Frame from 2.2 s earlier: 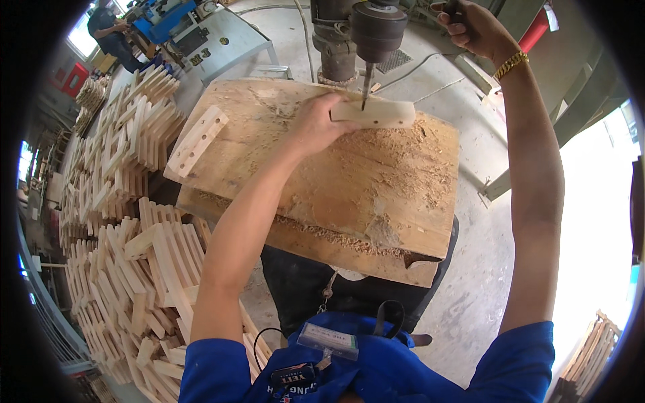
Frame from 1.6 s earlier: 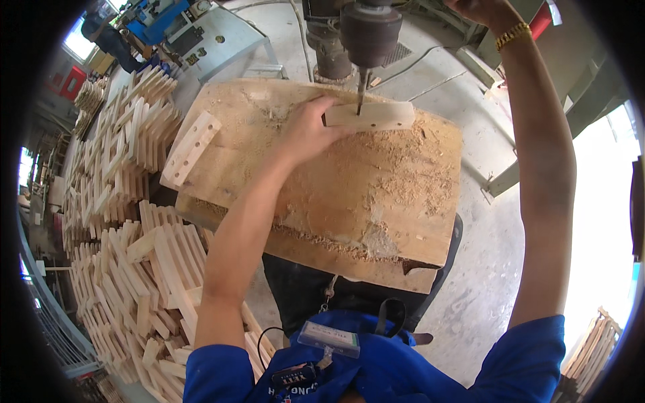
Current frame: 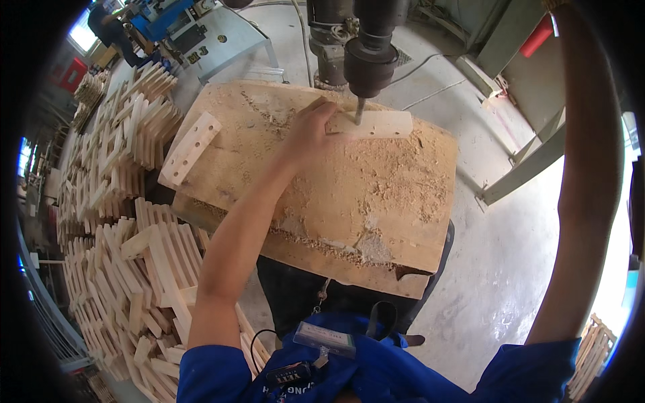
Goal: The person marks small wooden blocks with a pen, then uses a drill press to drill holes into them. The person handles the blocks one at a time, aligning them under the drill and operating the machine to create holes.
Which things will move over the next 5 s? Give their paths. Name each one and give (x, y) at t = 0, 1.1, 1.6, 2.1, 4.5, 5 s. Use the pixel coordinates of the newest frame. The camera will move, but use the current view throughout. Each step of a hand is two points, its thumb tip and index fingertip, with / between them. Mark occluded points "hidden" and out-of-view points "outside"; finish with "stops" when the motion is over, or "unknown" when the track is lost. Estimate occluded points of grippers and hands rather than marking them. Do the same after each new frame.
drilled wooden block: (369, 125) (374, 121) (363, 125) (344, 117) (348, 126) (346, 125)
left hand: (352, 135)/(341, 111) (358, 136)/(347, 108) (348, 139)/(341, 113) (331, 133)/(324, 111) (349, 138)/(336, 108) (346, 138)/(337, 109)

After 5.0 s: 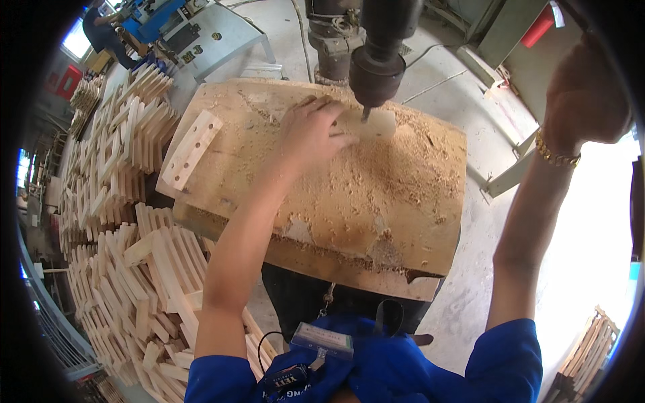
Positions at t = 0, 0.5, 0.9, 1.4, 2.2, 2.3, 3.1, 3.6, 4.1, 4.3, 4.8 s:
drilled wooden block: (355, 124) (356, 129) (318, 125) (262, 145) (296, 192) (296, 192) (563, 319) hidden hidden hidden hidden
drilled wooden block: (192, 149) (192, 149) (192, 149) (192, 149) (192, 149) (216, 157) (596, 297) hidden hidden hidden hidden
drill press feed handle: hidden hidden (495, 17) (510, 20) (506, 132) (487, 152) hidden hidden hidden hidden hidden
left hand: (356, 139)/(346, 108) (352, 142)/(345, 112) (312, 137)/(311, 111) (246, 172)/(240, 145) (304, 67)/(292, 66) (283, 77)/(270, 69) (593, 266)/(584, 271) unknown

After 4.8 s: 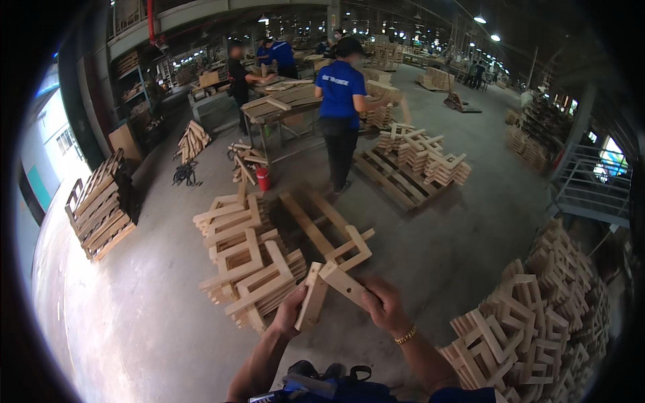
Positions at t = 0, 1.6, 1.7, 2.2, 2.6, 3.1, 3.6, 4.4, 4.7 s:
drilled wooden block: (346, 285) (433, 156) (450, 133) (437, 116) (443, 109) (434, 112) hidden hidden hidden
drilled wooden block: (311, 296) (429, 128) (423, 123) (424, 110) (424, 100) (437, 105) (411, 118) hidden hidden
left hand: (304, 284)/(320, 283) (422, 129)/(428, 133) (417, 124)/(423, 129) (419, 114)/(425, 117) (421, 100)/(422, 105) (434, 103)/(436, 109) (419, 118)/(413, 119) (404, 106)/(398, 111) (408, 98)/(401, 101)
right hand: (367, 287)/(361, 275) (444, 151)/(441, 149) (454, 134)/(452, 133) (439, 115)/(437, 115) (447, 105)/(445, 105) (438, 108)/(437, 112) (427, 112)/(426, 116) (409, 95)/(410, 98) (420, 82)/(422, 83)

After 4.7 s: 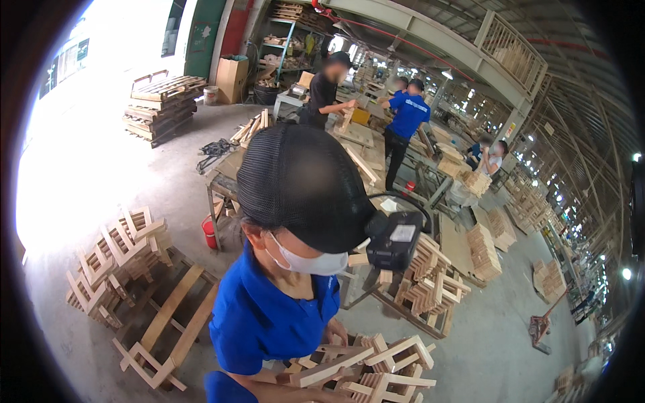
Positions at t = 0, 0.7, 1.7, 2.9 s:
left hand: outside/(363, 386) outside/(361, 393) outside outside
right hand: outside (413, 233)/(409, 213) (411, 288)/(413, 260) outside/(412, 393)

